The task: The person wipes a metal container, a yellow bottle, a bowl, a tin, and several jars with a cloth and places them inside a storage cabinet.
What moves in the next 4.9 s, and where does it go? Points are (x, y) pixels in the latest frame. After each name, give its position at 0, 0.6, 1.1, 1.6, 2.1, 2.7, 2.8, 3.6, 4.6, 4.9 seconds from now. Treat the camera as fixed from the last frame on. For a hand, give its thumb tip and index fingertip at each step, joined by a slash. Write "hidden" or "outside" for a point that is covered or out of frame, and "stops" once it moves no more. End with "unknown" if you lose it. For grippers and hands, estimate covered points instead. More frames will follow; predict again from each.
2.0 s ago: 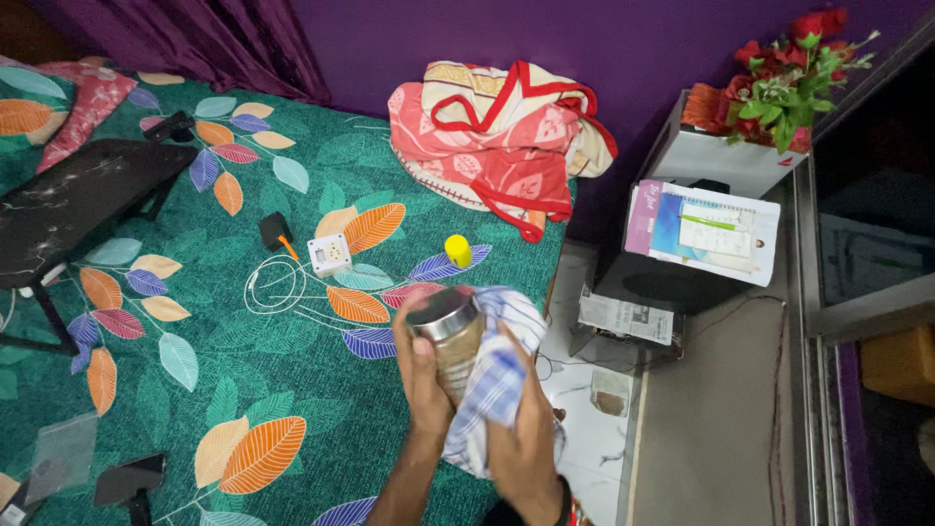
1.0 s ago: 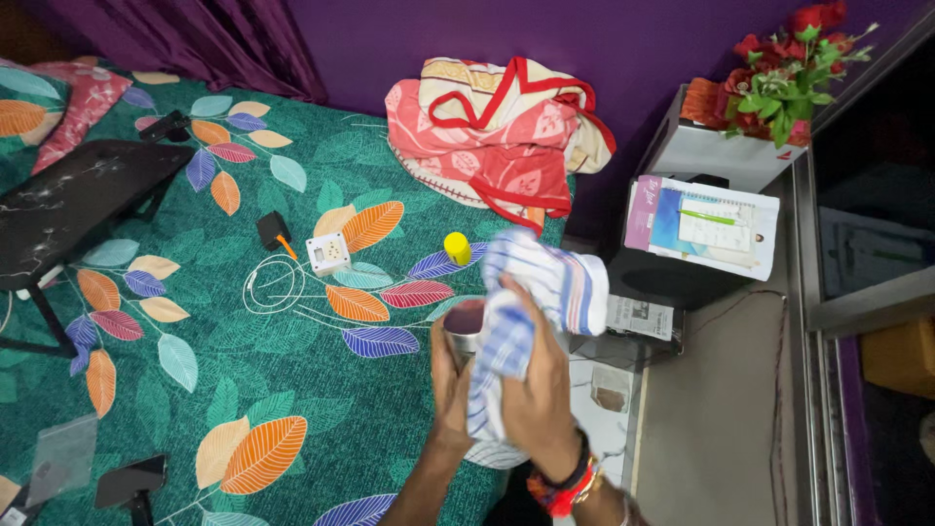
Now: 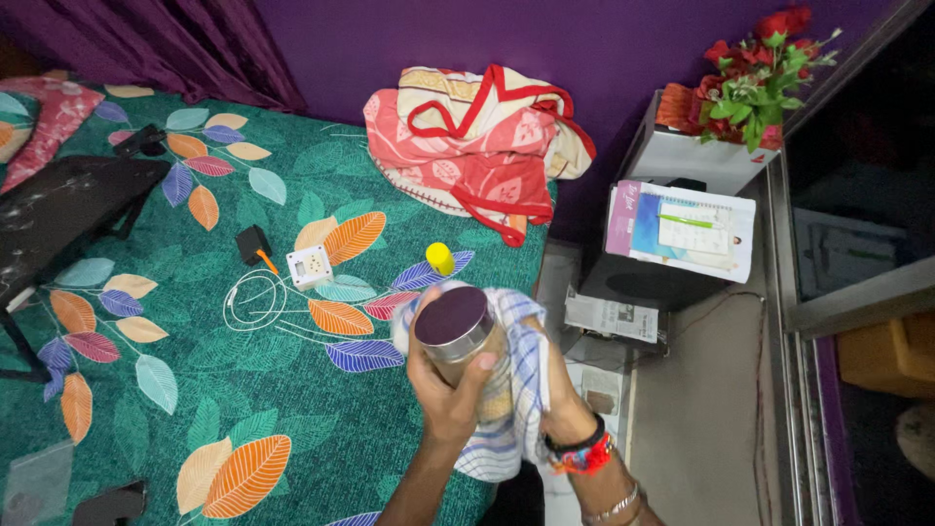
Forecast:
glass jar with steel lid: (466, 348) (482, 319) (461, 330) (441, 340) (454, 280) outside outside hidden outside hidden
white and blue checked cloth: (517, 377) (507, 404) (492, 322) (477, 328) (432, 332) stops
left hand: (490, 357)/(438, 296) (524, 334)/(444, 276) (515, 407)/(510, 329) (480, 360)/(434, 303) (454, 274)/(426, 242) outside outside outside outside (706, 174)/(803, 163)
right hand: (525, 313)/(488, 302) (528, 361)/(523, 338) (515, 384)/(480, 322) (460, 292)/(443, 273) (502, 249)/(472, 246) (878, 354)/outside outside unknown

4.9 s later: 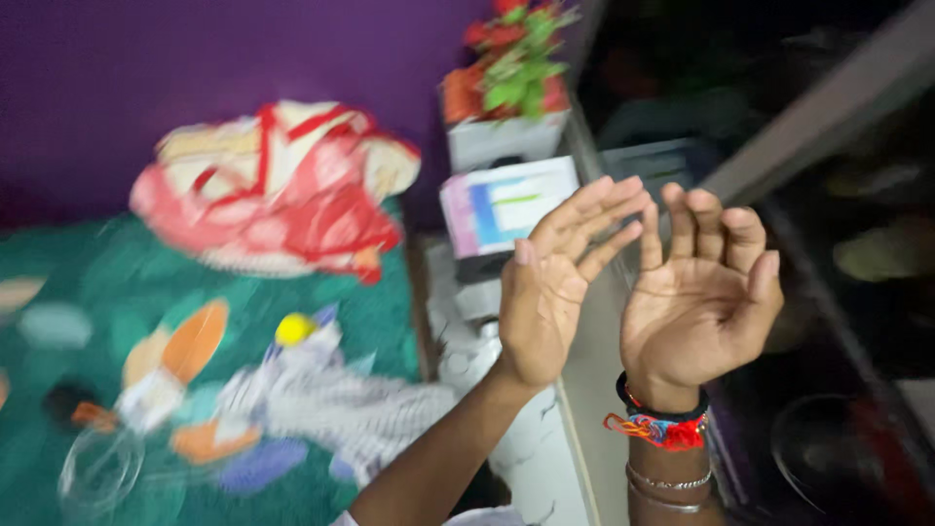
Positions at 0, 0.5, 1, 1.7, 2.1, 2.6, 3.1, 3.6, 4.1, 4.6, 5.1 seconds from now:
white and blue checked cloth: (333, 406) (333, 406) (333, 406) (340, 403) (351, 444) outside (339, 515) outside outside outside outside
yellow plastic bottle: (295, 330) (295, 330) (295, 330) (268, 399) (290, 500) outside outside outside outside (321, 525) (334, 522)
left hand: (516, 241)/(603, 190) (267, 325)/(280, 299) (298, 330)/(264, 308) (259, 401)/(244, 379) outside/(288, 478) outside/(263, 525) outside outside/(279, 514) outside/(300, 494) outside/(301, 502) outside/(311, 477)
right hand: (777, 261)/(724, 225) (375, 314)/(361, 304) (324, 404)/(338, 360) (376, 385)/(364, 387) outside outside/(333, 486) (361, 502)/(344, 473) outside/(296, 513) outside/(335, 522) outside outside/(383, 500)

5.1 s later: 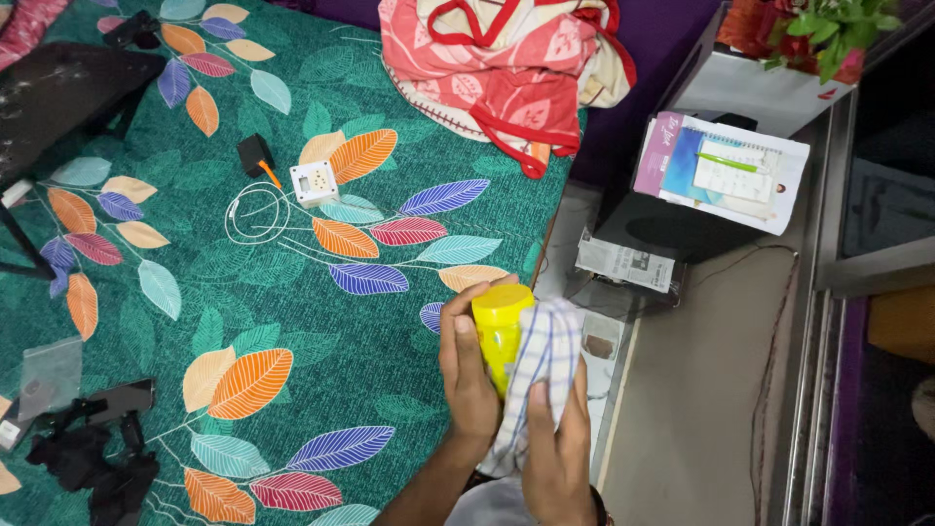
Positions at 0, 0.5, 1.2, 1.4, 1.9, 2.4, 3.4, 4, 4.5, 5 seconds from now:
white and blue checked cloth: (541, 365) (557, 364) (561, 370) (554, 379) (543, 379) (535, 374) (485, 321) (425, 323) (396, 308) (396, 308)
yellow plastic bottle: (501, 330) (508, 344) (522, 334) (522, 319) (501, 335) (491, 340) (446, 398) (409, 369) (419, 346) (623, 306)
left hand: (460, 318)/(490, 287) (483, 337)/(488, 280) (526, 317)/(520, 282) (520, 324)/(518, 293) (461, 328)/(477, 295) (524, 347)/(468, 310) (484, 396)/(480, 358) (449, 374)/(426, 335) (403, 343)/(409, 301) (602, 296)/(615, 239)
right hand: (542, 388)/(540, 342) (567, 383)/(570, 338) (570, 376)/(572, 332) (550, 396)/(566, 349) (550, 389)/(544, 350) (557, 340)/(517, 327) (463, 402)/(469, 373) (437, 359)/(421, 337) (473, 308)/(435, 281) (639, 325)/(663, 268)

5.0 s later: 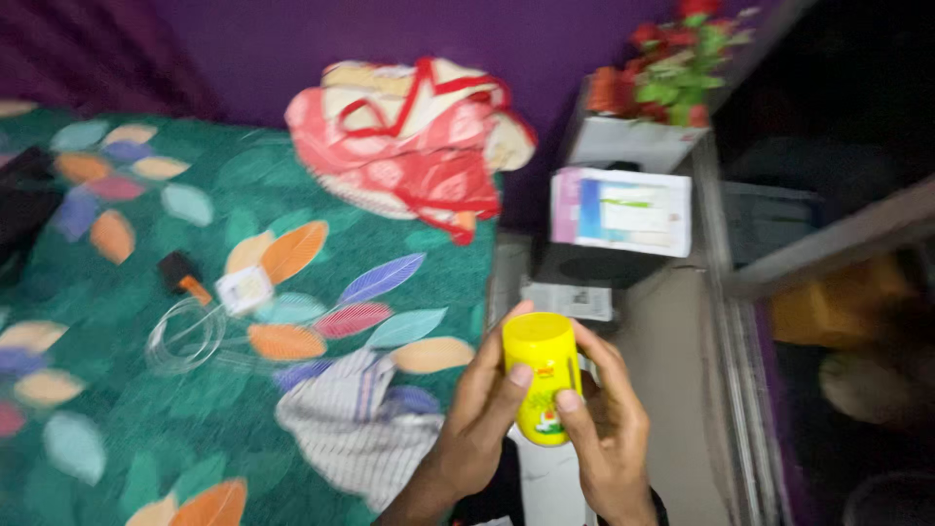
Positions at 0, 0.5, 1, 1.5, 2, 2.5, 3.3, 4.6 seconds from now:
white and blue checked cloth: (358, 427) (358, 427) (358, 427) (358, 427) (358, 427) (358, 427) (358, 427) (315, 431)
yellow plastic bottle: (544, 376) outside outside outside outside stops
left hand: (522, 371)/(528, 311) outside outside outside outside (780, 230)/(895, 215) (336, 419)/(399, 350) (329, 456)/(310, 451)
right hand: (562, 389)/(574, 330) (871, 368)/outside outside outside outside outside (581, 367)/(543, 342) (338, 466)/(340, 409)

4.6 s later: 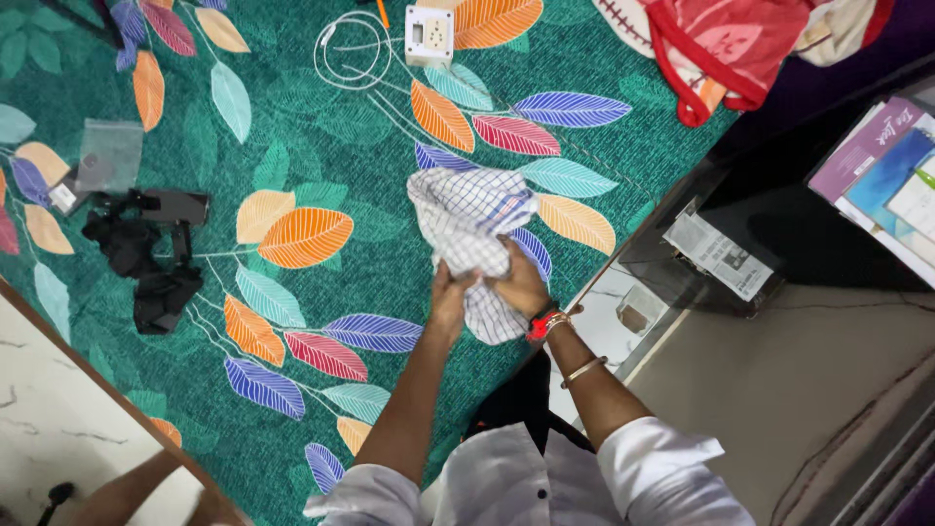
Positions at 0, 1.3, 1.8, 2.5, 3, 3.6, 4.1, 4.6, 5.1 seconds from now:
white and blue checked cloth: (473, 237) (923, 126) stops
left hand: (476, 266)/(452, 247) (665, 241)/(754, 220) outside outside unknown
right hand: (479, 279)/(500, 227) outside/(929, 347) outside outside outside unknown

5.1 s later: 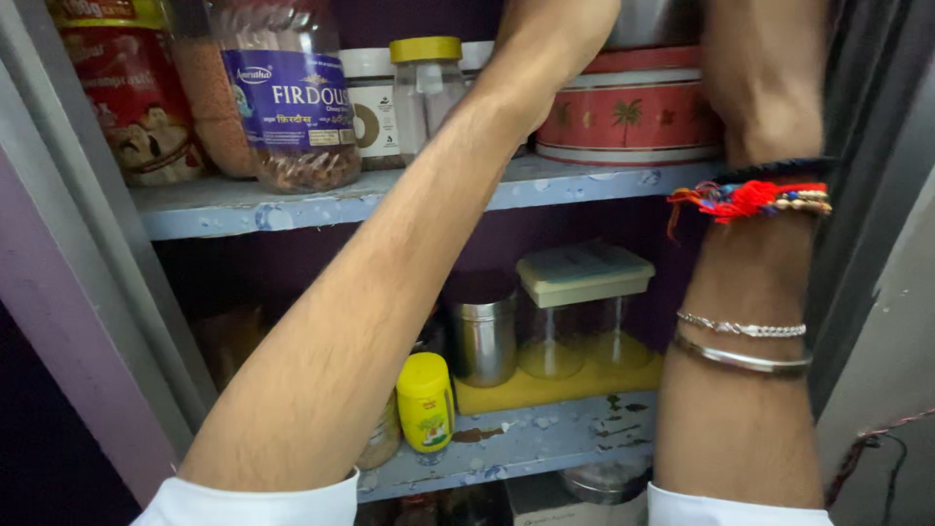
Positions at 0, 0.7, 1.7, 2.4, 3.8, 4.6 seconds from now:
steel bowl with ring-handled lid: (653, 20) (558, 115) outside hidden hidden hidden
left hand: outside (602, 156)/(532, 107) unknown
right hand: outside (587, 246)/(655, 144) outside unknown

